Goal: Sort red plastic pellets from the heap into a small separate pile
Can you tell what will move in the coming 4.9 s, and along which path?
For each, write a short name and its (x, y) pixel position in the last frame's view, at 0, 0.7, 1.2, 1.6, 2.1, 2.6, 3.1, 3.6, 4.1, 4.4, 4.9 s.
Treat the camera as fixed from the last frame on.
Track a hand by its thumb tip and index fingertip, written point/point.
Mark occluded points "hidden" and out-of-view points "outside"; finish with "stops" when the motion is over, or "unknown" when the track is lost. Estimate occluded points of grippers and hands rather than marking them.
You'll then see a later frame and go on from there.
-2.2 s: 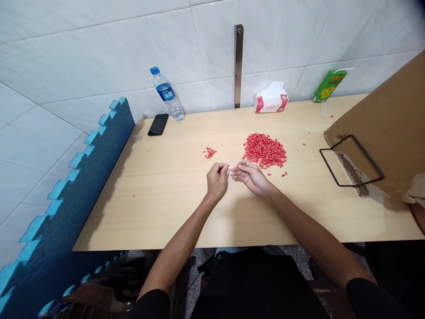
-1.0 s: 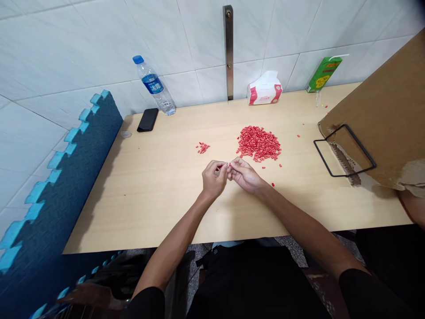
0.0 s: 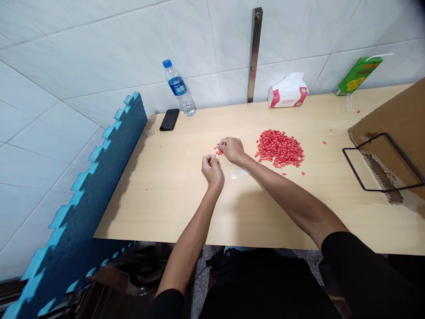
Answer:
red plastic pellet: (296, 192) (296, 192) (289, 189) (283, 187) (249, 167) (247, 170) (250, 168) (250, 167) (252, 169) stops
right hand: (219, 146)/(220, 150) (294, 165)/(288, 166) (294, 191)/(291, 193) (288, 187)/(289, 190) (248, 168)/(249, 167) (247, 172)/(250, 171) (248, 170)/(248, 169) (249, 171)/(250, 169) (253, 170)/(252, 169) stops

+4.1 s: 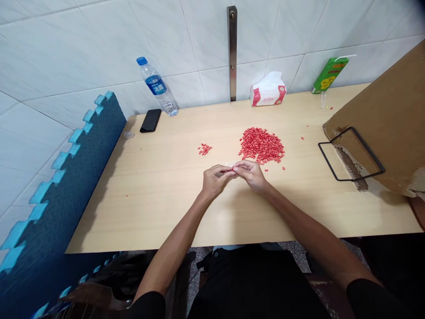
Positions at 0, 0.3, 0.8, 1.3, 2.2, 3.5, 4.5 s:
red plastic pellet: (233, 168) (233, 170) (233, 170) (233, 170) (218, 161) (200, 149) hidden
left hand: (235, 172)/(233, 170) (235, 173)/(234, 173) (234, 174)/(234, 174) (235, 174)/(233, 174) (218, 162)/(219, 162) (201, 150)/(200, 149) (216, 169)/(220, 164)
right hand: (234, 169)/(234, 168) (235, 170)/(234, 169) (235, 171)/(235, 170) (235, 171)/(234, 170) (248, 156)/(248, 157) (254, 154)/(254, 154) (252, 154)/(250, 154)

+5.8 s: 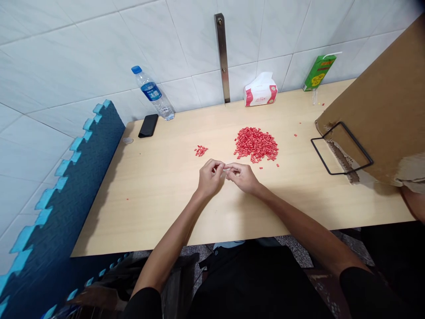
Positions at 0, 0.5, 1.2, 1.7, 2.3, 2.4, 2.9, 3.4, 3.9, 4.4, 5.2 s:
red plastic pellet: (224, 168) (227, 167) (226, 168) (223, 169) (228, 171) (227, 171) (228, 171) (230, 172) stops
left hand: (222, 166)/(224, 168) (226, 169)/(228, 167) (224, 170)/(226, 170) (220, 171)/(223, 170) (225, 172)/(227, 172) (225, 173)/(228, 173) (226, 173)/(228, 173) (231, 175)/(232, 173) (231, 176)/(232, 174) (233, 177)/(232, 175) (233, 177)/(231, 178)
right hand: (227, 173)/(222, 169) (228, 172)/(223, 170) (229, 169)/(226, 168) (228, 174)/(225, 170) (230, 165)/(230, 178) (230, 166)/(229, 178) (229, 166)/(231, 180) (229, 164)/(231, 179) (228, 164)/(232, 179) stops

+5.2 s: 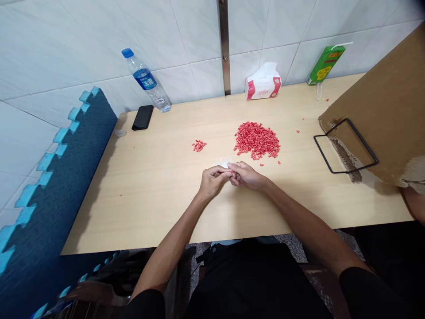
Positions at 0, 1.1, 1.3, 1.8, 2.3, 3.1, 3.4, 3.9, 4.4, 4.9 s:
red plastic pellet: (232, 172) (231, 171) (232, 171) (196, 149) hidden hidden hidden hidden hidden hidden
red plastic pellet: hidden hidden hidden hidden hidden hidden hidden (233, 156) (228, 166) (228, 165)
left hand: (234, 174)/(231, 175) (234, 174)/(231, 173) (232, 174)/(231, 171) (195, 148)/(195, 148) unknown
right hand: (228, 164)/(233, 177) (227, 163)/(232, 176) (228, 162)/(230, 175) (241, 153)/(239, 154) (241, 155)/(242, 150) (245, 152)/(244, 154) (242, 151)/(241, 152) (234, 160)/(231, 159) (229, 167)/(225, 169) (231, 168)/(226, 168)

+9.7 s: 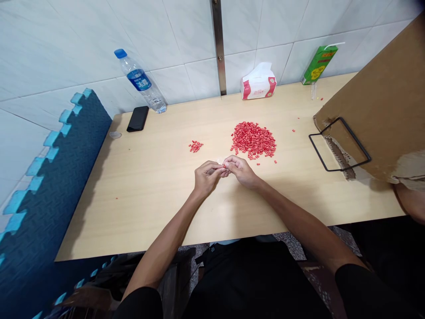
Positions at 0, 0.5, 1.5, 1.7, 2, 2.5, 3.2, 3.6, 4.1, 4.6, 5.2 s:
red plastic pellet: (224, 166) (224, 166) (224, 165) (225, 163) (209, 157) (191, 145) hidden hidden hidden hidden hidden
red plastic pellet: hidden hidden hidden hidden hidden hidden (246, 150) (248, 150) (250, 151) (242, 149) (223, 166)
left hand: (225, 169)/(224, 168) (225, 169)/(224, 169) (225, 169)/(224, 169) (225, 170)/(225, 167) (209, 158)/(209, 156) (193, 145)/(193, 144) (222, 170)/(222, 163) (234, 183)/(235, 171) (233, 179)/(235, 172) (220, 168)/(222, 169) (220, 167)/(221, 166)
right hand: (225, 163)/(224, 166) (224, 164)/(224, 166) (224, 165)/(225, 166) (225, 165)/(224, 163) (237, 153)/(237, 151) (239, 150)/(240, 150) (242, 149)/(241, 149) (246, 149)/(245, 149) (247, 149)/(246, 148) (243, 152)/(240, 150) (222, 169)/(222, 168)

